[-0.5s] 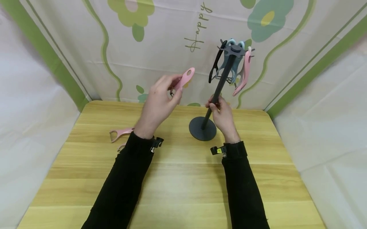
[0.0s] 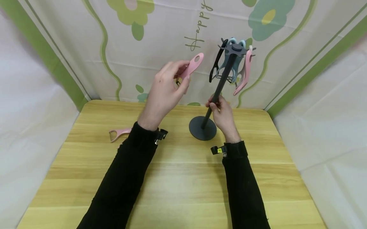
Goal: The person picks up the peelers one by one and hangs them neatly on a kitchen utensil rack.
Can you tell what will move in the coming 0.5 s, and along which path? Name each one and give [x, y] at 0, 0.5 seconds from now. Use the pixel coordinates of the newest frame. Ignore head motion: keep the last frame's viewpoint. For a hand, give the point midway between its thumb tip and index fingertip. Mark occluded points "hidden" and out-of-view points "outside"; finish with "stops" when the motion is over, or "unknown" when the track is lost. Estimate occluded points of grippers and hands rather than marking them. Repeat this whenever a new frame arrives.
pink peeler: [190, 69] [199, 63]
left hand: [189, 69] [198, 62]

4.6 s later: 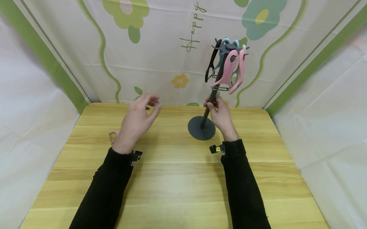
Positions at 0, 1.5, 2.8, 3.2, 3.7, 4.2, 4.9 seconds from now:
pink peeler: [126, 143] [126, 143] [135, 137] [135, 134] [141, 121] [144, 114] [156, 109]
left hand: [159, 102] [135, 132] [129, 146] [137, 137] [139, 124] [145, 117] [159, 111]

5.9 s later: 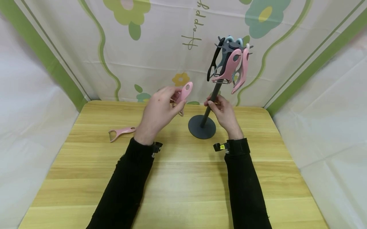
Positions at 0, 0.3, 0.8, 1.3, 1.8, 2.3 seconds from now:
pink peeler: [182, 97] [189, 91] [197, 81] [206, 71] [213, 66] [217, 67]
left hand: [183, 96] [189, 90] [197, 80] [206, 72] [213, 65] [217, 67]

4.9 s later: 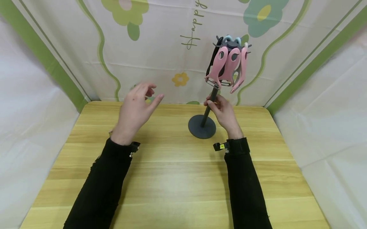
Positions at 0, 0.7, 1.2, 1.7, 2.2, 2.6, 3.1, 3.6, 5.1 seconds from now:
pink peeler: hidden hidden hidden hidden [128, 131] [127, 131] [132, 126] [141, 117] [174, 90]
left hand: [159, 91] [144, 107] [139, 116] [134, 126] [129, 131] [128, 132] [135, 125] [146, 116] [177, 88]

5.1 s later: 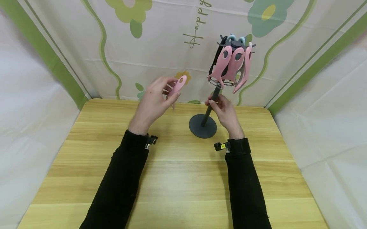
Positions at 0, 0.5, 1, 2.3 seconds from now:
pink peeler: [176, 88] [187, 80] [195, 70] [212, 59]
left hand: [179, 87] [190, 77] [199, 66] [216, 55]

